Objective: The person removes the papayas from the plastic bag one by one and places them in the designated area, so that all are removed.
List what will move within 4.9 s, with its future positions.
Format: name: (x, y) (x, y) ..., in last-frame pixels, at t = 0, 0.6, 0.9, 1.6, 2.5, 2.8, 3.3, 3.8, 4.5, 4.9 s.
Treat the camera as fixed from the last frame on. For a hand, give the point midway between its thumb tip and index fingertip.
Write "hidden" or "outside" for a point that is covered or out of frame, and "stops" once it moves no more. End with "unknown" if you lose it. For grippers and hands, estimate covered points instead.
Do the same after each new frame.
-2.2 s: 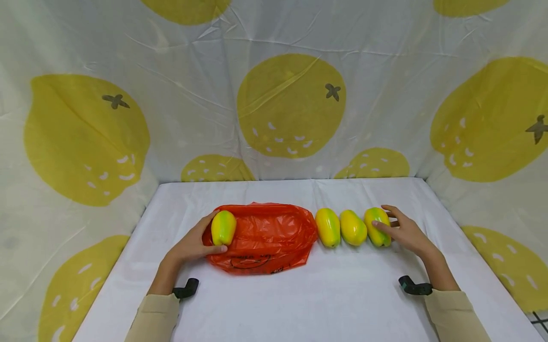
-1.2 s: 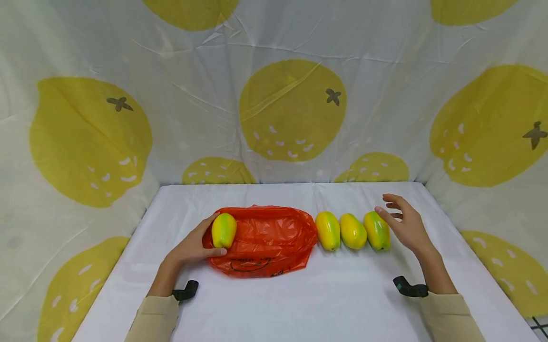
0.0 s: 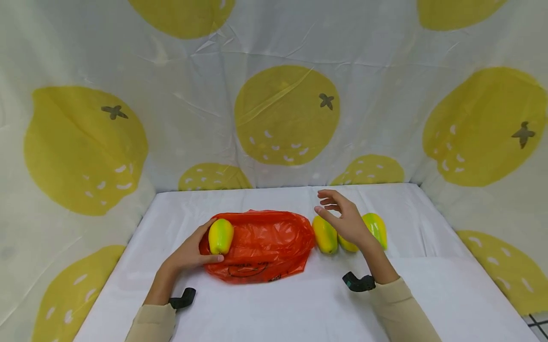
yellow-green papaya: (221, 236) (221, 236) (221, 236) (221, 236) (221, 236) (221, 236) (224, 236) (232, 236) (239, 235) (245, 231)
right hand: (311, 202) (274, 214) (258, 218) (230, 229) (215, 236) (214, 235) (216, 236) (223, 238) (231, 232) (238, 226)

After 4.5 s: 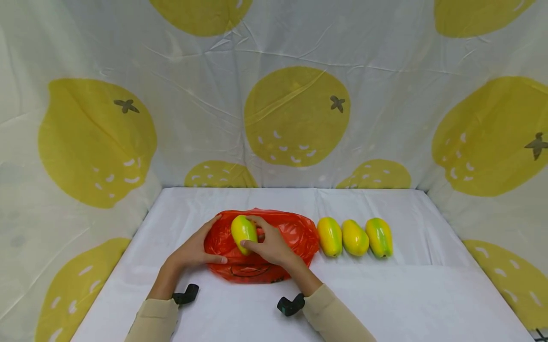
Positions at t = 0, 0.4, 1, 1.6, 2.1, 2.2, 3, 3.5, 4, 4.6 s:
yellow-green papaya: (244, 234) (251, 230) (263, 228) (274, 223) (286, 220) (289, 219) (312, 217) (325, 216) (342, 214) (360, 212)
right hand: (237, 230) (245, 225) (257, 224) (269, 221) (282, 218) (285, 217) (308, 214) (322, 214) (340, 211) (359, 211)

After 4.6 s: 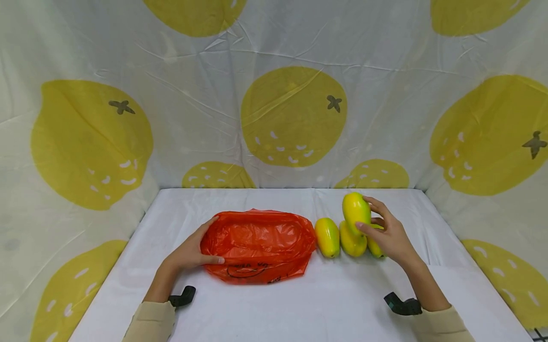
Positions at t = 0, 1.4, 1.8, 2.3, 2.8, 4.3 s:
yellow-green papaya: (357, 213) (398, 219) (403, 222) (404, 228) (402, 233) (402, 238)
right hand: (356, 211) (399, 214) (403, 217) (403, 222) (401, 226) (400, 232)

